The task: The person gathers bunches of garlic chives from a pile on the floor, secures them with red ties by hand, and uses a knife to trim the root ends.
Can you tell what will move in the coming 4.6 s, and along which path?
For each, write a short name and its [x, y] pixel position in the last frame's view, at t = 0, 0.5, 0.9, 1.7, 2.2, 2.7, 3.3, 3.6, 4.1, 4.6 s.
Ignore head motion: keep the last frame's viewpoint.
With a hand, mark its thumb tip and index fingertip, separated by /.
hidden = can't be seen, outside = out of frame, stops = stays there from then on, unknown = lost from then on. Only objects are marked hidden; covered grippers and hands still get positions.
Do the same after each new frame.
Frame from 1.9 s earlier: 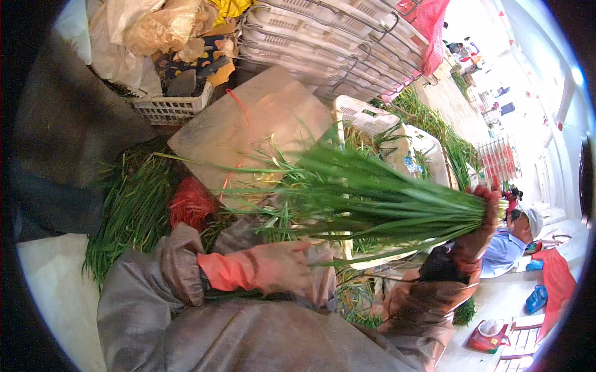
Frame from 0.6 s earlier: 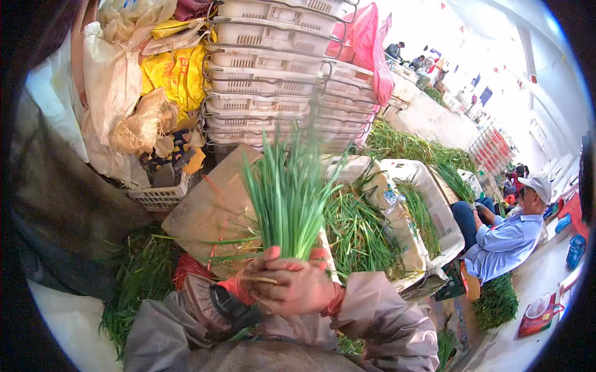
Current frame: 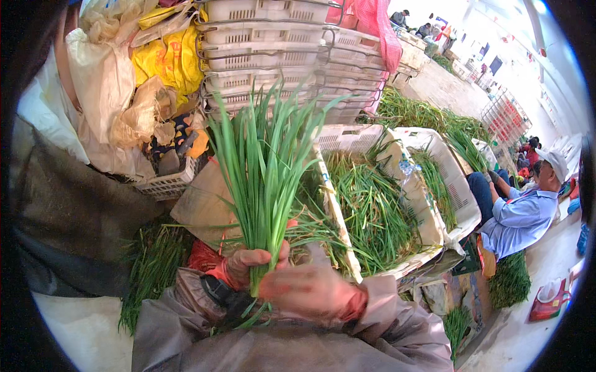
large bunch of garlic chives: [264, 191] [250, 198] [255, 208] [222, 191] [237, 187] [195, 181] [222, 187] [227, 190] [228, 188] [237, 189]
left hand: [271, 256]/[293, 225] [259, 270]/[280, 233] [261, 264]/[285, 246] [247, 231]/[262, 221] [271, 231]/[279, 224] [220, 201]/[225, 176] [250, 247]/[264, 225] [248, 250]/[268, 222] [250, 250]/[267, 233] [257, 252]/[265, 231]
right hand: [289, 298]/[269, 289] [300, 246]/[293, 248] [310, 232]/[292, 232] [290, 263]/[295, 236] [290, 295]/[287, 287] [343, 290]/[342, 281] [267, 260]/[274, 259] [268, 262]/[271, 266] [271, 262]/[274, 260] [267, 232]/[272, 233]

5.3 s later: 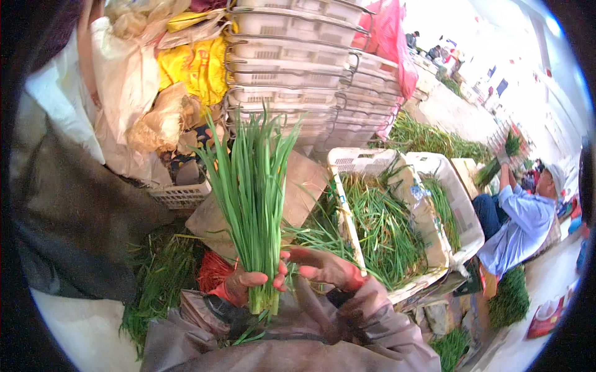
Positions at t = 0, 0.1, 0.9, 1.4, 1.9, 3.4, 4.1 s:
large bunch of garlic chives: [255, 214] [267, 223] [287, 245] [282, 249] [278, 228] [264, 232] [250, 224]
left hand: [266, 279]/[286, 252] [267, 290]/[288, 268] [280, 321]/[295, 302] [281, 321]/[296, 300] [270, 302]/[284, 285] [251, 301]/[271, 286] [258, 268]/[270, 244]
right hand: [304, 271]/[294, 255] [281, 276]/[266, 259] [283, 311]/[282, 283] [286, 306]/[277, 286] [291, 275]/[296, 243] [364, 214]/[365, 211] [305, 277]/[301, 268]

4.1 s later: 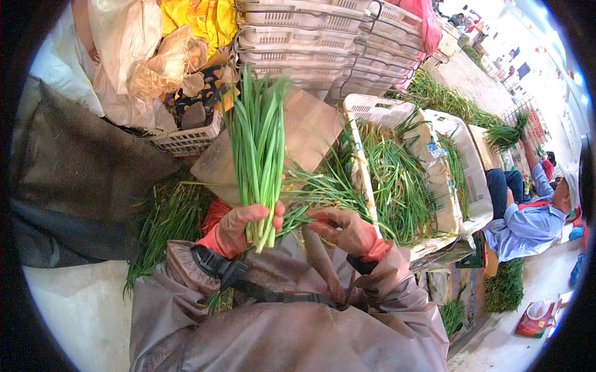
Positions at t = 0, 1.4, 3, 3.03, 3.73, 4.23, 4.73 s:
large bunch of garlic chives: [259, 166] [321, 100] [286, 131] stops
small handful of garlic chive stalks: hidden [253, 238] [278, 232] [283, 228] [360, 190] [333, 185] [298, 158]
left hand: [266, 215]/[279, 189] [224, 187]/[229, 178] [246, 240]/[247, 230] [246, 240]/[246, 227] [331, 214]/[332, 209] [311, 222]/[317, 234] [283, 204]/[290, 202]
right hand: [316, 227]/[312, 217] [327, 99]/[314, 81] [308, 221]/[306, 216] [312, 219]/[309, 213] [363, 172]/[344, 177] [347, 215]/[337, 217] [309, 203]/[303, 200]

